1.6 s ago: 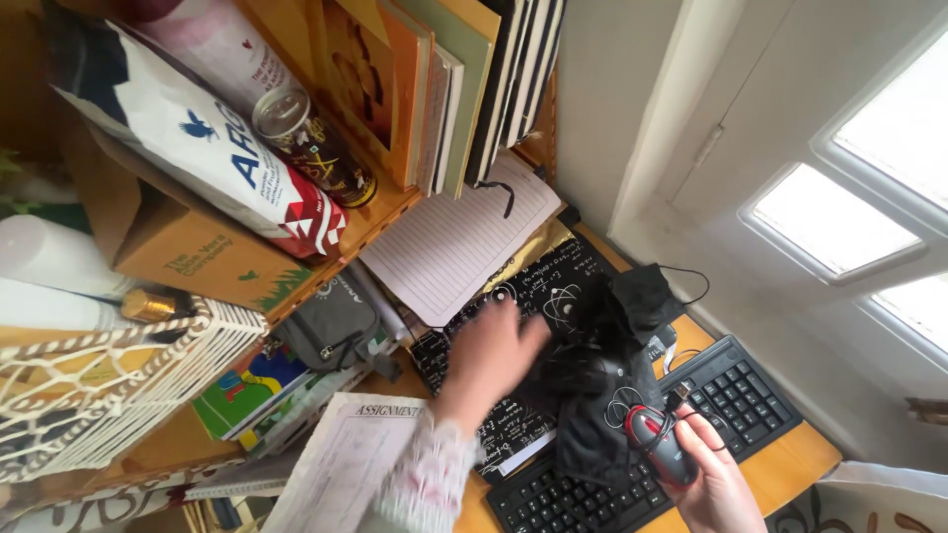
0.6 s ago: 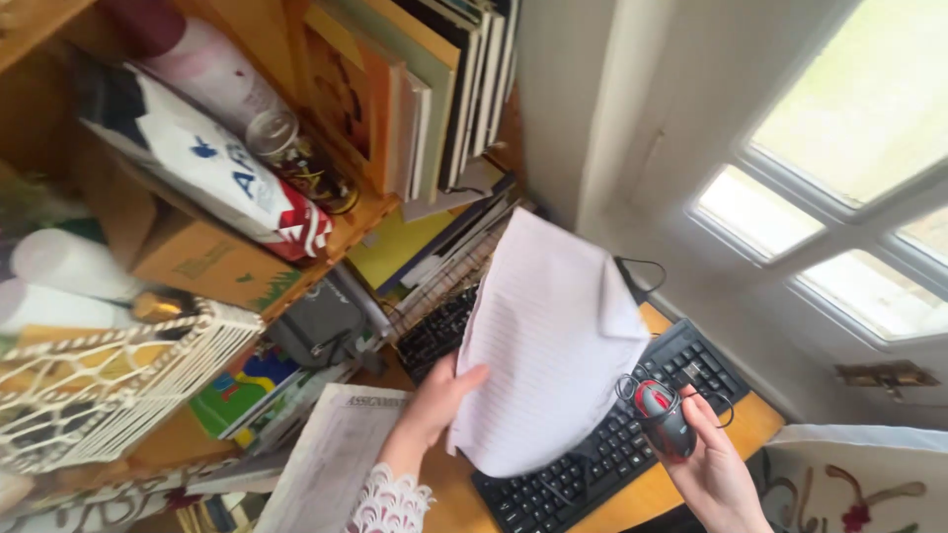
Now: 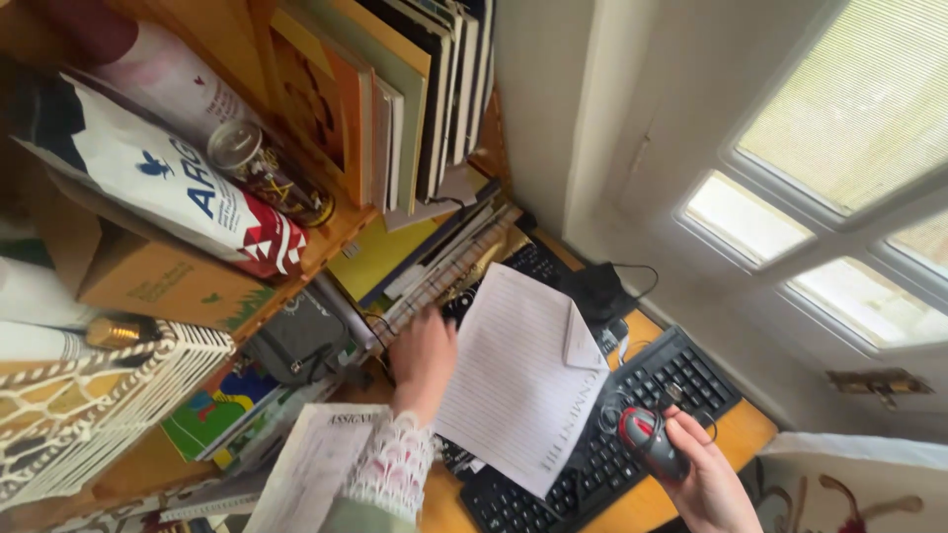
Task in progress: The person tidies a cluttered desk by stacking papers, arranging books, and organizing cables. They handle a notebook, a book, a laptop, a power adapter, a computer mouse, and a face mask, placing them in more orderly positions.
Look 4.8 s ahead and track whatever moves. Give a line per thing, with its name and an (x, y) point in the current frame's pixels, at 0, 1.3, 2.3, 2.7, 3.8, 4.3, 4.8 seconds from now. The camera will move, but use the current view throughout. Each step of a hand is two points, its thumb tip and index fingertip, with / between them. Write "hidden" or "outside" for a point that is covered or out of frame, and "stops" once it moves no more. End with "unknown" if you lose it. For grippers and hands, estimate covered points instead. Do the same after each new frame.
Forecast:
red and grey wired mouse: (652, 443) (614, 442) hidden hidden hidden hidden hidden
large lined assignment sheet: (518, 378) (518, 378) (518, 378) (518, 378) (538, 508) (668, 462) (625, 470)
small folded white paper: hidden (498, 391) (475, 394) (475, 394) (469, 531) outside (438, 526)
left hand: (454, 325)/(436, 324) (466, 384)/(446, 358) (446, 467)/(446, 451) (439, 456)/(433, 434) (439, 518)/(446, 512) (480, 499)/(483, 487) (539, 522)/(515, 500)
right hand: (671, 425)/(670, 411) (633, 424)/(632, 404) (471, 170)/(458, 155) (479, 225)/(501, 217) (605, 436)/(608, 447) (729, 482)/(719, 455) (770, 531)/(762, 530)

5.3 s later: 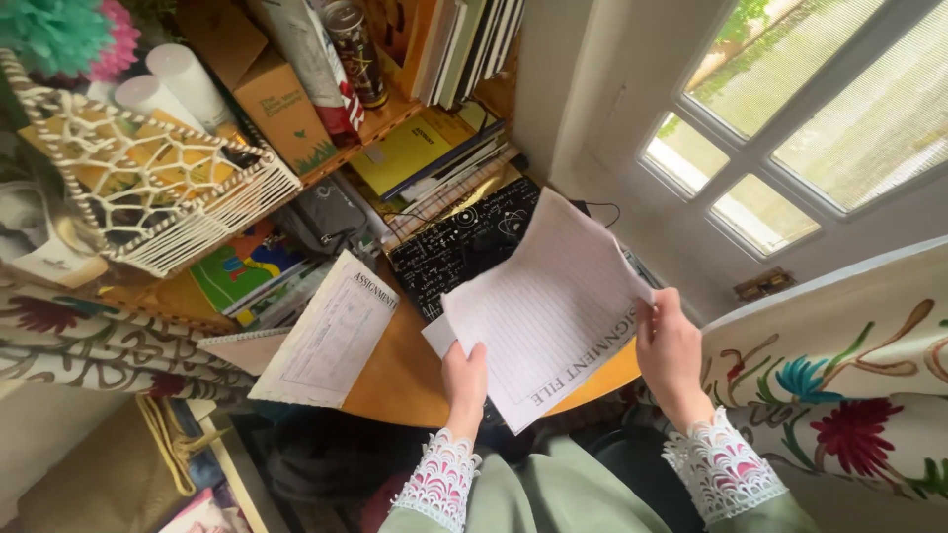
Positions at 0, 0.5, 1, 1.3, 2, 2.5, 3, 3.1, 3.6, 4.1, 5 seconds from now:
large lined assignment sheet: (548, 311) (492, 335) (499, 345) (521, 362) (473, 343) (486, 315) (508, 267) (523, 252) (498, 244) (396, 199) (418, 209)
small folded white paper: (438, 336) (436, 340) (437, 338) (445, 336) (439, 340) (435, 343) (477, 366) (477, 366) (477, 366) (477, 366) (467, 360)
yellow book with blue spine: (412, 151) (412, 151) (412, 151) (412, 151) (412, 151) (412, 151) (412, 151) (412, 151) (392, 151) (397, 153) (406, 158)
left hand: (484, 345)/(476, 343) (470, 343)/(473, 333) (475, 343)/(483, 339) (491, 352)/(498, 341) (437, 336)/(439, 349) (463, 335)/(463, 355) (465, 266)/(467, 276) (443, 221)/(435, 222) (354, 163)/(356, 158) (362, 160)/(369, 158) (408, 226)/(392, 202)
right hand: (636, 306)/(643, 309) (529, 406)/(537, 406) (544, 414)/(526, 368) (548, 309)/(540, 319) (523, 371)/(531, 387) (530, 335)/(516, 341) (537, 292)/(534, 289) (550, 272)/(541, 267) (541, 230)/(532, 239) (415, 176)/(419, 185) (498, 332)/(504, 322)

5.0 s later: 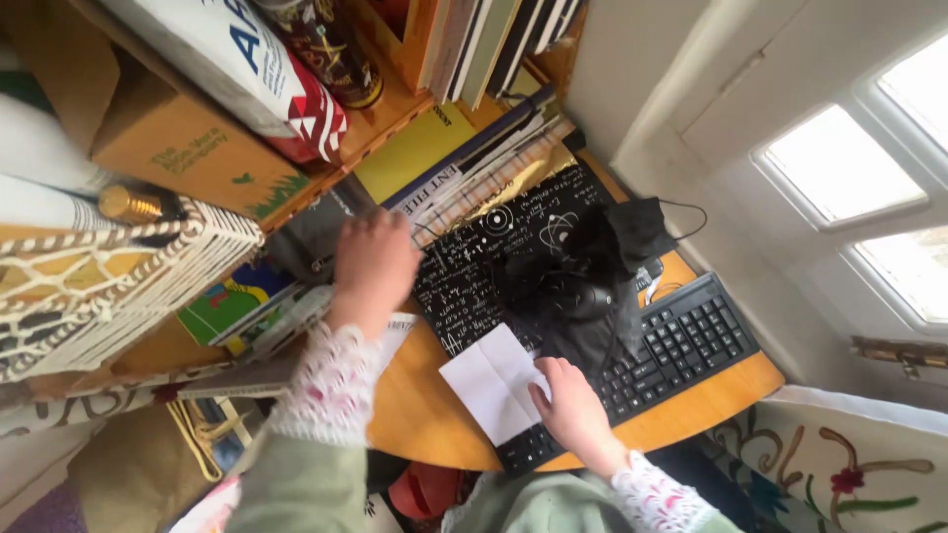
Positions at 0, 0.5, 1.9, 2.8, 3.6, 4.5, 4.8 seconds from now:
small folded white paper: (493, 382) (501, 380) (487, 186) hidden hidden hidden hidden
yellow book with blue spine: (416, 154) (416, 154) (421, 148) (433, 142) (425, 150) (419, 157) (419, 157)
black face mask: (638, 230) (638, 230) (638, 230) (638, 230) (641, 248) (618, 451) (626, 435)
left hand: (420, 258)/(399, 223) (468, 374)/(420, 366) (395, 175)/(393, 166) (395, 172)/(424, 147) (431, 202)/(426, 205) (607, 478)/(619, 471) (619, 494)/(624, 479)
right hand: (530, 387)/(539, 371) (524, 391)/(532, 392) (521, 183)/(527, 183) (435, 161)/(456, 146) (653, 254)/(656, 248) (669, 346)/(653, 338) (651, 340)/(647, 327)

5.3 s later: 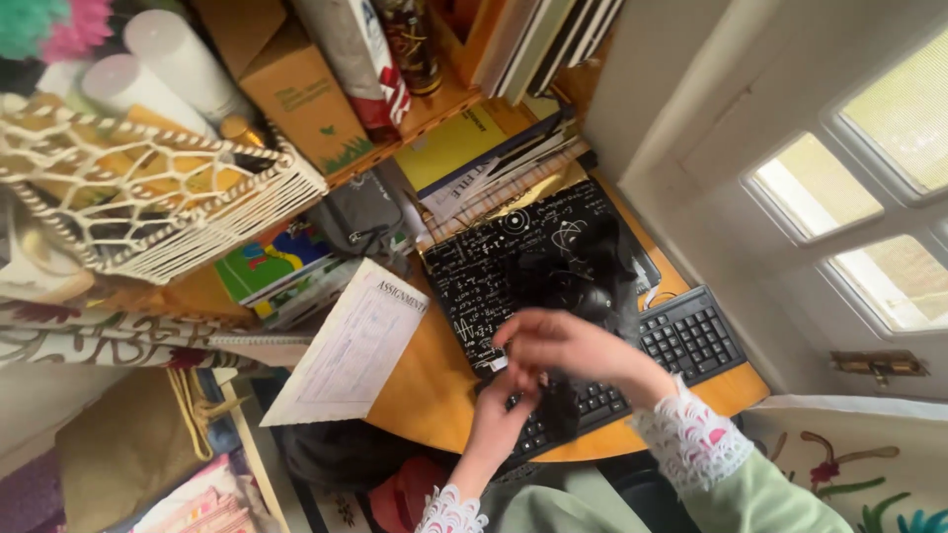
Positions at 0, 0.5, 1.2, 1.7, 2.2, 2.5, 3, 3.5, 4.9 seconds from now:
black face mask: (555, 403) (516, 429) (496, 391) (498, 409) (475, 404) (471, 394) (502, 446) (556, 400) (481, 419)
black face mask: (600, 252) (572, 229) (539, 358) (520, 396) (502, 395) (499, 385) (525, 441) (571, 398) (491, 427)
left hand: (539, 393)/(536, 384) (471, 390)/(472, 391) (484, 377)/(472, 354) (474, 376)/(471, 370) (452, 377)/(436, 381) (430, 373)/(437, 376) (418, 370)/(438, 399) (441, 366)/(483, 375) (444, 387)/(443, 391)
right hand: (515, 343)/(500, 340) (563, 239)/(567, 242) (568, 392)/(576, 387) (514, 460)/(544, 387) (538, 444)/(539, 418) (537, 440)/(551, 423) (549, 458)/(547, 426) (599, 430)/(589, 398) (581, 320)/(582, 271)

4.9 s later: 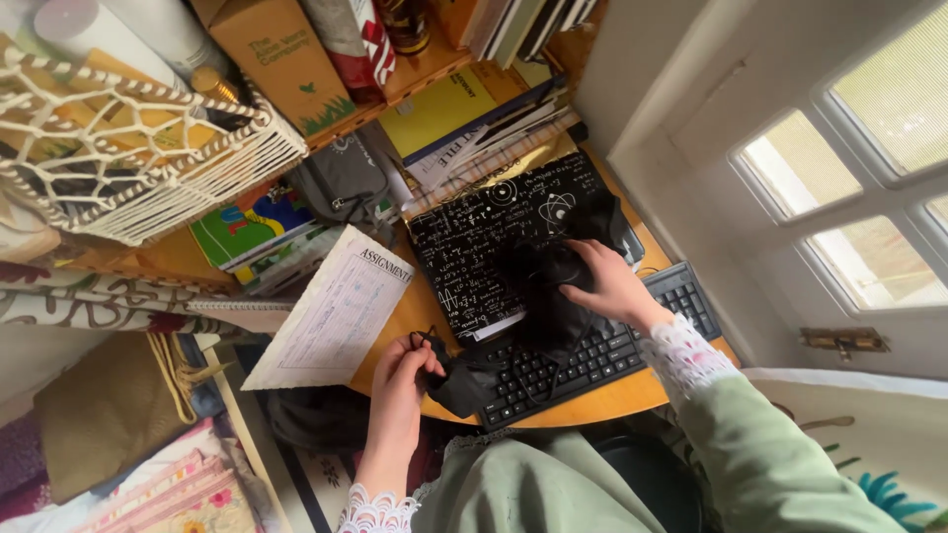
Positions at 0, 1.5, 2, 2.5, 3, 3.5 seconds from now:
black face mask: (462, 382) (442, 326) (462, 367) (491, 387) (456, 376) (432, 399)
black face mask: (471, 389) (446, 330) (464, 375) (494, 398) (460, 392) (435, 420)
black computer mouse: (566, 268) hidden (464, 80) stops
dark grey cloth: (555, 320) (555, 320) (552, 312) (587, 279) (574, 271) (751, 200)
left hand: (426, 350)/(425, 354) (414, 299)/(425, 300) (445, 324)/(444, 319) (441, 340)/(448, 341) (445, 377)/(444, 371) (405, 392)/(408, 389)
right hand: (564, 288)/(567, 239) (516, 98)/(536, 112) (585, 300)/(601, 305) (527, 360)/(516, 350) (562, 298)/(568, 286) (739, 341)/(744, 333)

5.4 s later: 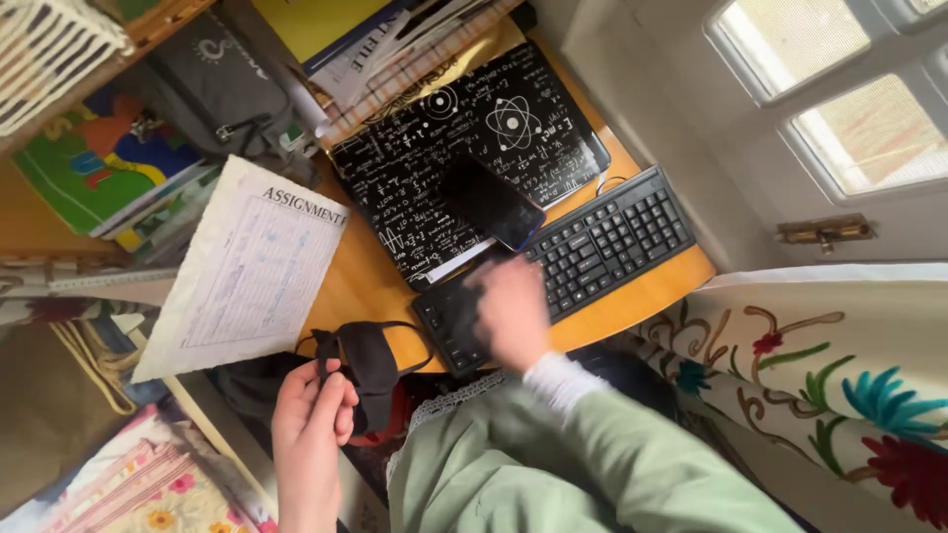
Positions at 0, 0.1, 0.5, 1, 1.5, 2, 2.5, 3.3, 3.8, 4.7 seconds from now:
black face mask: (366, 366) (372, 361) (377, 356) (389, 332) (398, 337) (409, 334) (425, 332) (416, 331) (371, 321) (372, 328)
black face mask: (373, 394) (379, 390) (383, 385) (393, 363) (402, 367) (413, 368) (429, 366) (420, 366) (377, 364) (377, 369)
dark grey cloth: (477, 303) (456, 355) (473, 309) (525, 314) (487, 328) (593, 314) (787, 249) (769, 256) (745, 21) (669, 194)
white-framed window panel: (889, 52) (889, 52) (889, 52) (889, 52) (889, 52) (889, 52) (850, 75) (837, 87) (817, 92) (833, 92)
left hand: (338, 379)/(338, 367) (342, 373)/(342, 361) (346, 371)/(346, 361) (360, 347)/(359, 337) (368, 344)/(369, 332) (380, 337)/(381, 327) (399, 316)/(402, 305) (388, 306)/(394, 300) (340, 323)/(342, 316) (331, 319)/(337, 326)
right hand: (543, 287)/(534, 270) (462, 350)/(443, 326) (484, 312)/(498, 300) (534, 311)/(515, 273) (512, 328)/(496, 314) (617, 302)/(618, 296) (868, 224)/(819, 253) (817, 238)/(762, 250) (684, 95)/(712, 45) (732, 151)/(722, 137)

